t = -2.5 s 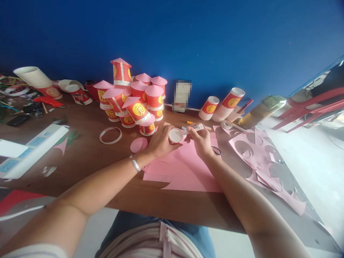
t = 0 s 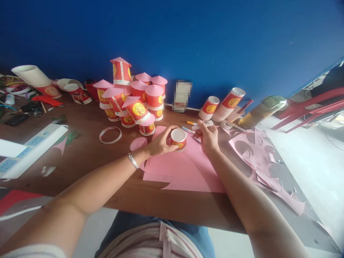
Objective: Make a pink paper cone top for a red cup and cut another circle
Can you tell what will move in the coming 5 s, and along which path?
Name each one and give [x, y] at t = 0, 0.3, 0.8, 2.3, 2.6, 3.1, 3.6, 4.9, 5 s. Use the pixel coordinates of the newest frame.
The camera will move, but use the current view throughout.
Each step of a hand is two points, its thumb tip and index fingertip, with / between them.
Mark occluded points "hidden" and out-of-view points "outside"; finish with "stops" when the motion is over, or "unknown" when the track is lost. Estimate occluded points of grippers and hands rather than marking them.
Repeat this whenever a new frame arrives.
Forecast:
short red paper cup: [178, 139] [180, 140] [180, 140] [181, 142] [182, 145] stops
small white glue bottle: [204, 125] [200, 127] [200, 127] [197, 122] [199, 122] [189, 130] [192, 129] [195, 141] [195, 139]
left hand: [179, 146]/[181, 130] [185, 150]/[182, 131] [184, 147]/[181, 133] [180, 144]/[176, 129] [171, 135]/[168, 125] [188, 131]/[186, 128] [190, 130]/[181, 127] [145, 145]/[147, 143] [148, 143]/[150, 142]
right hand: [198, 119]/[200, 127] [193, 122]/[196, 129] [188, 125]/[194, 129] [199, 121]/[199, 124] [205, 116]/[202, 123] [202, 120]/[193, 127] [197, 135]/[199, 128] [202, 141]/[201, 144] [202, 142]/[200, 144]

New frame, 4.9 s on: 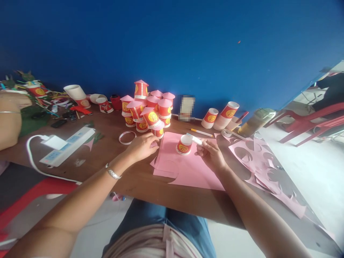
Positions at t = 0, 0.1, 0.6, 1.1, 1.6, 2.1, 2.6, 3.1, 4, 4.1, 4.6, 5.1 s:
small white glue bottle: [198, 141] [198, 140] [205, 134] [203, 135] [200, 135] [198, 136] [200, 142] [199, 145] stops
left hand: [156, 145]/[158, 143] [158, 143]/[160, 143] [180, 137]/[190, 136] [189, 136]/[189, 134] [193, 131]/[190, 129] [194, 135]/[190, 132] [189, 128]/[188, 126] [160, 150]/[163, 150] [163, 127]/[158, 119] [162, 123]/[158, 118] [160, 123]/[154, 114] [161, 128]/[155, 117]
right hand: [203, 141]/[203, 145] [204, 142]/[202, 144] [212, 137]/[211, 141] [210, 137]/[209, 140] [206, 136]/[206, 139] [202, 138]/[203, 139] [201, 142]/[201, 143] [199, 146]/[198, 145] stops

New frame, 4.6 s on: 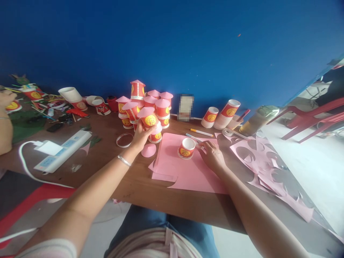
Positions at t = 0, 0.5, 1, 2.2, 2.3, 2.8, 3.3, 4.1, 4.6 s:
red cup with pink cone top: [155, 134] [155, 134] [155, 134] [154, 133] [155, 132] [153, 132] [149, 133] [146, 132] [150, 129]
left hand: [157, 125]/[151, 116] [159, 131]/[152, 119] [160, 131]/[153, 122] [159, 134]/[150, 126] [159, 134]/[150, 127] [158, 133]/[150, 126] [157, 134]/[150, 126] [153, 133]/[148, 132] [152, 133]/[148, 131]
right hand: [200, 148]/[198, 146] [199, 148]/[198, 146] [199, 148]/[198, 146] [199, 148]/[198, 146] [199, 148]/[198, 146] [201, 138]/[200, 135] [148, 120]/[156, 114] [153, 126]/[157, 118] [148, 142]/[145, 136]

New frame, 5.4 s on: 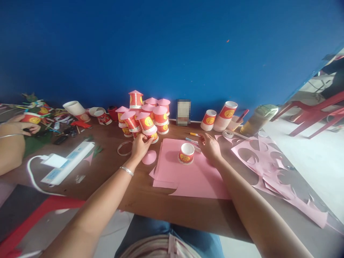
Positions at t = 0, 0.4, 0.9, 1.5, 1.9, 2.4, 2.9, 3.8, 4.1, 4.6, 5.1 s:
pink paper cone: [149, 157] [149, 157] [149, 157] [148, 158] [159, 146] [182, 140] [189, 141] [188, 148] stops
left hand: [153, 138]/[146, 141] [152, 138]/[147, 142] [152, 157]/[152, 148] [149, 164]/[151, 156] [163, 145]/[160, 145] [190, 131]/[181, 135] [186, 136]/[182, 140] [185, 147]/[181, 149] [185, 147]/[179, 150] stops
right hand: [200, 139]/[197, 137] [199, 142]/[197, 139] [202, 141]/[201, 140] [204, 141]/[202, 139] [205, 139]/[203, 137] [195, 138]/[194, 139] [195, 140]/[200, 147] [194, 147]/[196, 151] [194, 148]/[196, 152] [194, 148]/[195, 151] [193, 146]/[194, 151]

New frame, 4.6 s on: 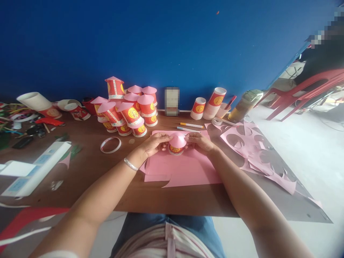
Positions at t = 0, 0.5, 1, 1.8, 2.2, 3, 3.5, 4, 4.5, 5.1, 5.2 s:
left hand: [174, 137]/[168, 142] [174, 137]/[167, 142] [174, 137]/[167, 141] [174, 134]/[174, 136] [172, 130]/[169, 138] [179, 143]/[179, 131] [178, 142]/[179, 133] [178, 142]/[179, 132] [170, 132]/[169, 129] [173, 130]/[173, 131] [173, 130]/[172, 131]
right hand: [185, 139]/[186, 141] [183, 137]/[184, 142] [183, 139]/[185, 142] [182, 140]/[184, 142] [182, 137]/[184, 140] [183, 134]/[180, 131] [178, 139]/[176, 133] [177, 141]/[174, 135] [176, 143]/[173, 133] stops

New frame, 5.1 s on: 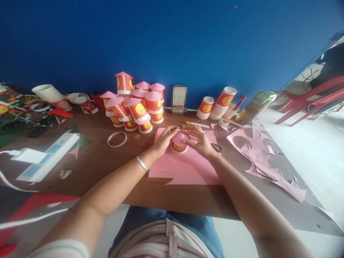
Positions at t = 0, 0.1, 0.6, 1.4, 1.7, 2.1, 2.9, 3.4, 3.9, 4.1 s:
left hand: [179, 128]/[179, 128] [179, 128]/[178, 129] [178, 133]/[179, 130] [179, 139]/[181, 131] [181, 142]/[182, 132] [180, 142]/[183, 132] [179, 135]/[179, 122] [192, 146]/[194, 128] [192, 147]/[195, 134] [190, 142]/[191, 128]
right hand: [181, 141]/[178, 131] [181, 141]/[178, 131] [181, 141]/[178, 131] [181, 141]/[178, 132] [181, 141]/[178, 132] [180, 143]/[177, 130] [191, 130]/[188, 122] [193, 128]/[191, 123] stops

